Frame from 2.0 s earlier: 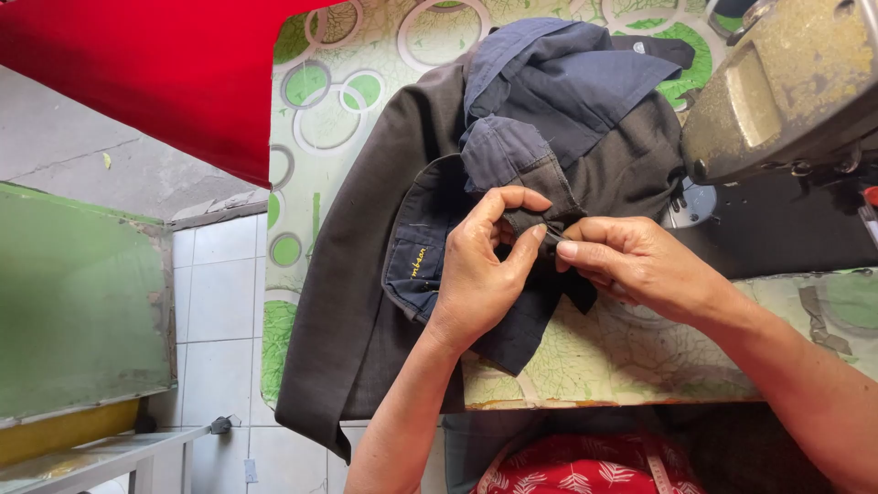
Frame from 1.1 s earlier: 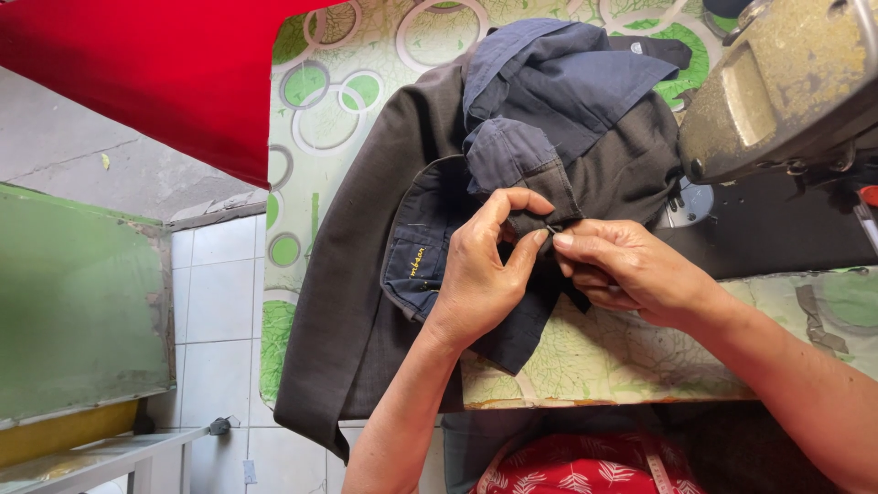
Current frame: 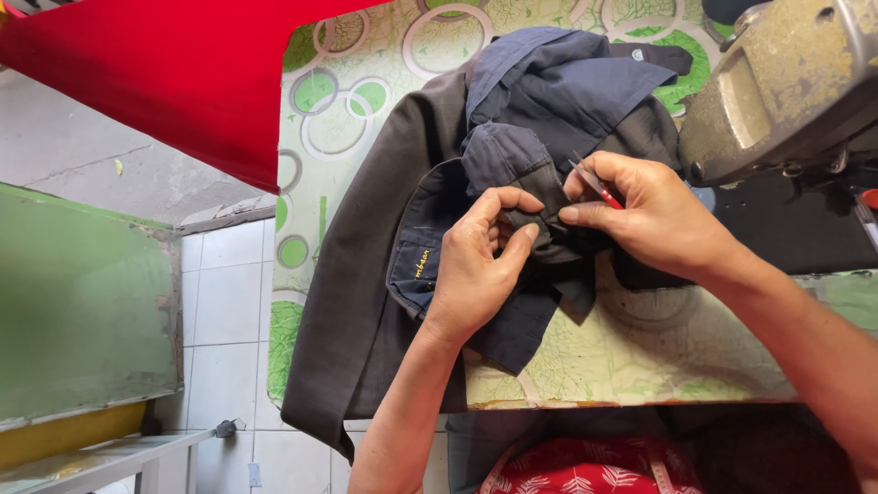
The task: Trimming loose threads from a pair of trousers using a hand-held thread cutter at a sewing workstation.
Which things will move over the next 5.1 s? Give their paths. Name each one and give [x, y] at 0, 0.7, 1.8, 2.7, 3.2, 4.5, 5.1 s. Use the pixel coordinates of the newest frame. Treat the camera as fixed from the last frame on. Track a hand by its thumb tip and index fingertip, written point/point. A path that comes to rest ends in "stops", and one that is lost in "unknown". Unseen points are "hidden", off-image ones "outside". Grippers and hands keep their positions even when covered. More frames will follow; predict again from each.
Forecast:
dark grey trousers with navy lining: [483, 184] [485, 175] [494, 180] [491, 181] [491, 180] [494, 179] [499, 177]
red-handled thread snips: [602, 191] [599, 199] [566, 234] [556, 231] [556, 230] [607, 206] [617, 190]
left hand: [534, 228]/[540, 213] [524, 215]/[530, 188] [546, 228]/[558, 206] [545, 231]/[563, 207] [544, 234]/[563, 213] [550, 234]/[547, 214] [549, 227]/[555, 197]
right hand: [563, 215]/[580, 206] [558, 215]/[564, 207] [559, 245]/[596, 265] [559, 238]/[576, 269] [555, 236]/[589, 268] [570, 222]/[581, 223] [579, 203]/[576, 197]

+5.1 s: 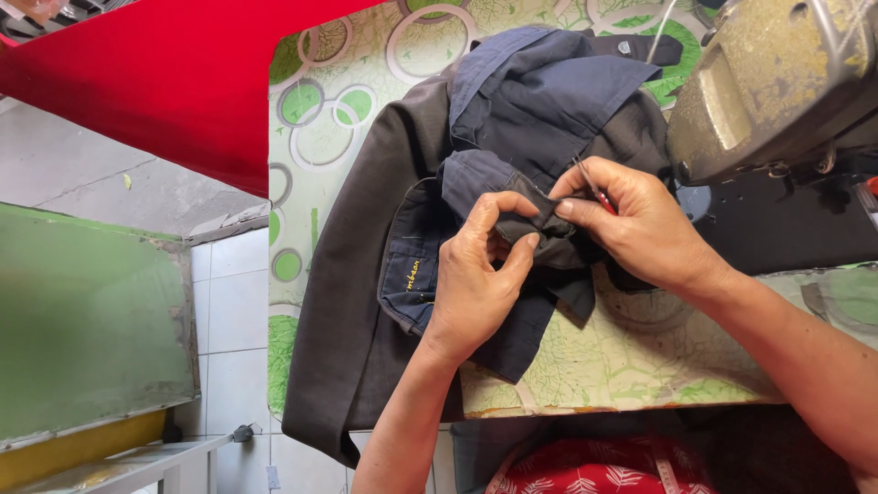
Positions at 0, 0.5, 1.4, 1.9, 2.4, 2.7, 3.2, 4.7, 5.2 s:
red-handled thread snips: [598, 193] [613, 210] [555, 244] [556, 243] [547, 238] [547, 238] [545, 236] [615, 211] [572, 226]
left hand: [529, 236]/[532, 206] [531, 243]/[548, 223] [529, 241]/[543, 217] [528, 242]/[542, 218] [530, 242]/[545, 221] [531, 245]/[545, 224] [528, 246]/[543, 224] [519, 243]/[522, 221] [527, 256]/[524, 236]
right hand: [561, 208]/[557, 202] [563, 225]/[586, 198] [553, 257]/[572, 280] [552, 256]/[570, 280] [549, 247]/[571, 281] [547, 246]/[582, 276] [547, 248]/[578, 276] [556, 237]/[576, 214] [554, 231]/[558, 206]

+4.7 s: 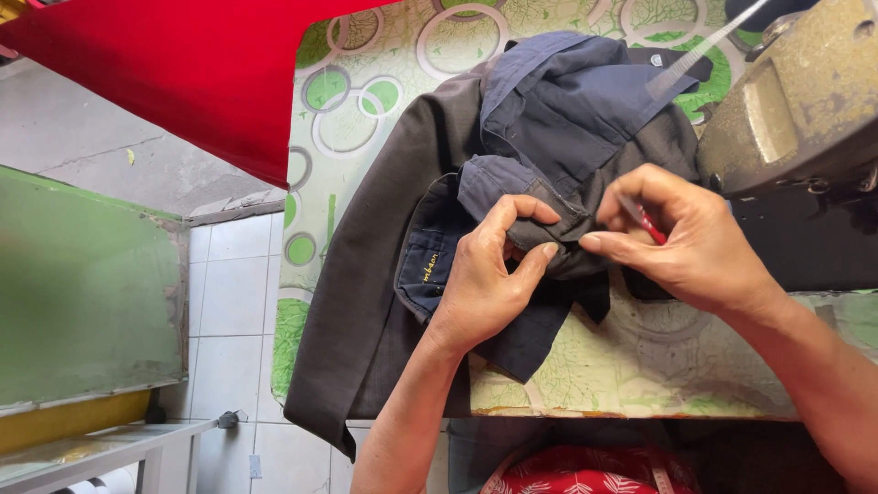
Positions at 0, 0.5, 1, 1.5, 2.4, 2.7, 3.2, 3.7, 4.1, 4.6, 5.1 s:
red-handled thread snips: [646, 222] [598, 235] [618, 252] [571, 296] [600, 270] [600, 248] [628, 231] [620, 214] [643, 227] [624, 215] [625, 217]
left hand: [549, 246]/[555, 225] [555, 260]/[554, 240] [548, 236]/[542, 224] [514, 224]/[477, 204] [526, 227]/[488, 208] [521, 223]/[482, 208] [512, 208]/[524, 207] [526, 250]/[524, 231] [514, 250]/[540, 254] [552, 273]/[574, 248] [557, 255]/[560, 240]
right hand: [584, 244]/[606, 222] [579, 238]/[586, 214] [584, 252]/[579, 244] [565, 292]/[547, 261] [562, 266]/[566, 240] [566, 251]/[566, 237] [588, 235]/[584, 225] [584, 216]/[590, 212] [585, 232]/[606, 204] [596, 212]/[600, 209] [607, 234]/[609, 228]

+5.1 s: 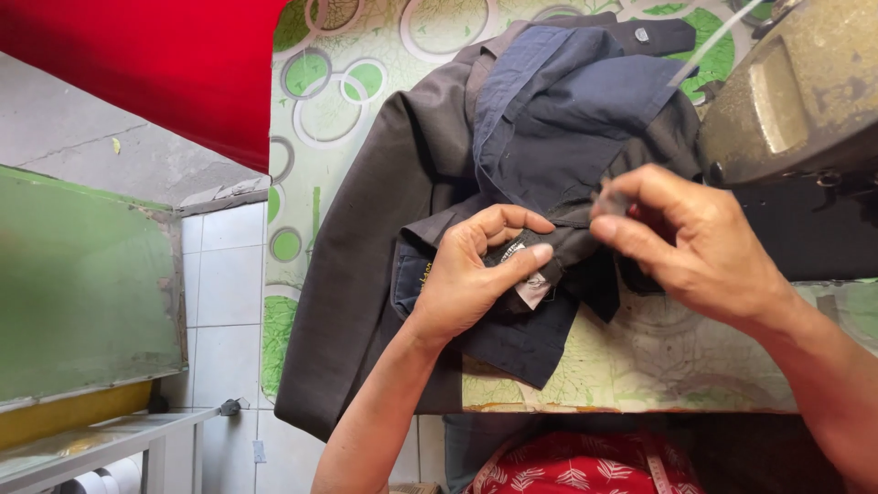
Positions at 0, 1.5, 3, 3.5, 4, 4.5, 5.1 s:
dark grey trousers with navy lining: [486, 184] [469, 196] [476, 218] [456, 215] [456, 199] [461, 204] [465, 207]
red-handled thread snips: [620, 207] [601, 251] [654, 193] [640, 222] [585, 274] [591, 270] [596, 273]
left hand: [547, 250]/[551, 233] [531, 233]/[536, 236] [490, 236]/[488, 227] [485, 237]/[482, 223] [523, 270]/[513, 263] [530, 285]/[510, 263] [525, 279]/[526, 276]
right hand: [602, 226]/[603, 219] [557, 258]/[557, 236] [615, 201]/[622, 202] [613, 201]/[596, 184] [545, 292]/[541, 245] [553, 273]/[556, 262] [553, 287]/[539, 234]

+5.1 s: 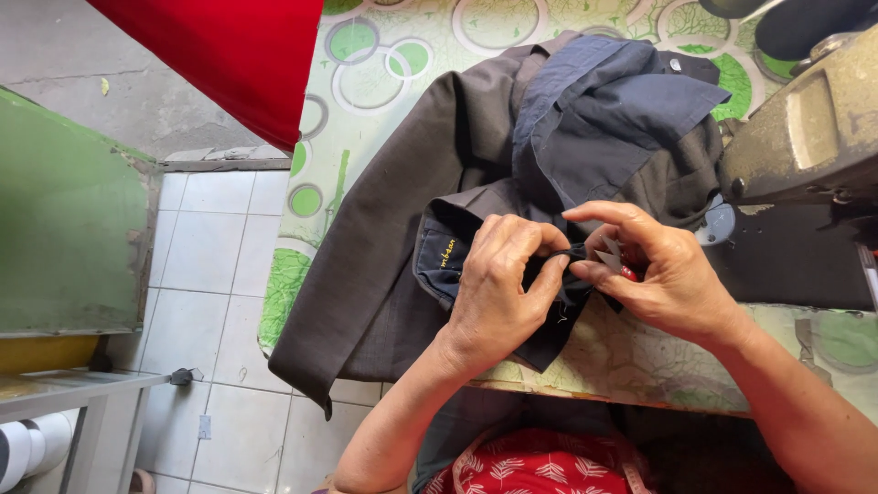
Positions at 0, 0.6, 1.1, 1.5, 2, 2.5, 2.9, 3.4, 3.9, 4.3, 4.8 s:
dark grey trousers with navy lining: [508, 182] [514, 185] [513, 185] [513, 184] [514, 185] [512, 184] [510, 185] [519, 178] [532, 177] [518, 182] [511, 187]
red-handled thread snips: [617, 262] [622, 243] [622, 245] [630, 249] [629, 260] [622, 234] [618, 240] [619, 262] [629, 248] [625, 244] [627, 226]
left hand: [556, 255]/[560, 251] [559, 259]/[560, 258] [558, 258]/[559, 257] [558, 257]/[557, 254] [556, 248]/[544, 254] [544, 237]/[543, 250] [542, 235]/[542, 247] [547, 246]/[547, 256] [552, 237]/[569, 226] [539, 266]/[559, 270] [585, 252]/[594, 242]
right hand: [574, 271]/[570, 220] [580, 258]/[581, 262] [578, 257]/[577, 260] [584, 250]/[589, 248] [574, 279]/[597, 242] [585, 251]/[586, 251] [580, 254]/[586, 251] [573, 270]/[582, 264] [595, 237]/[599, 230] [587, 248]/[588, 238] [617, 236]/[606, 222]

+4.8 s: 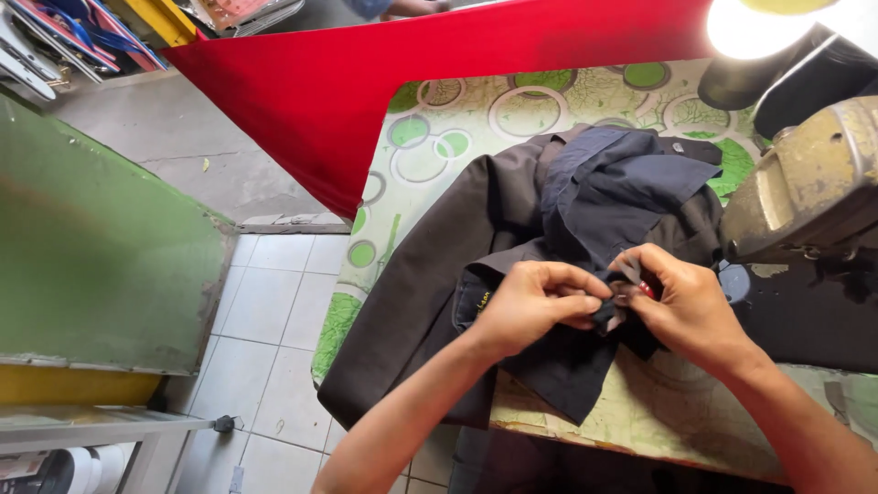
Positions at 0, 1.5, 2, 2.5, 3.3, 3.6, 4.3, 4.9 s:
dark grey trousers with navy lining: [534, 247] [545, 233] stops
red-handled thread snips: [639, 284] [620, 297] [612, 299] stops
left hand: [598, 302]/[605, 295] [595, 287]/[602, 278] [593, 285]/[596, 273] [592, 287]/[593, 276] [594, 283]/[580, 269] [593, 283]/[576, 272] stops
right hand: [631, 293]/[620, 280] [615, 310]/[617, 300] [606, 298]/[610, 308] [605, 299]/[610, 304] [610, 300]/[618, 309] [606, 297]/[610, 297] [612, 302]/[631, 314] [610, 303]/[626, 315]

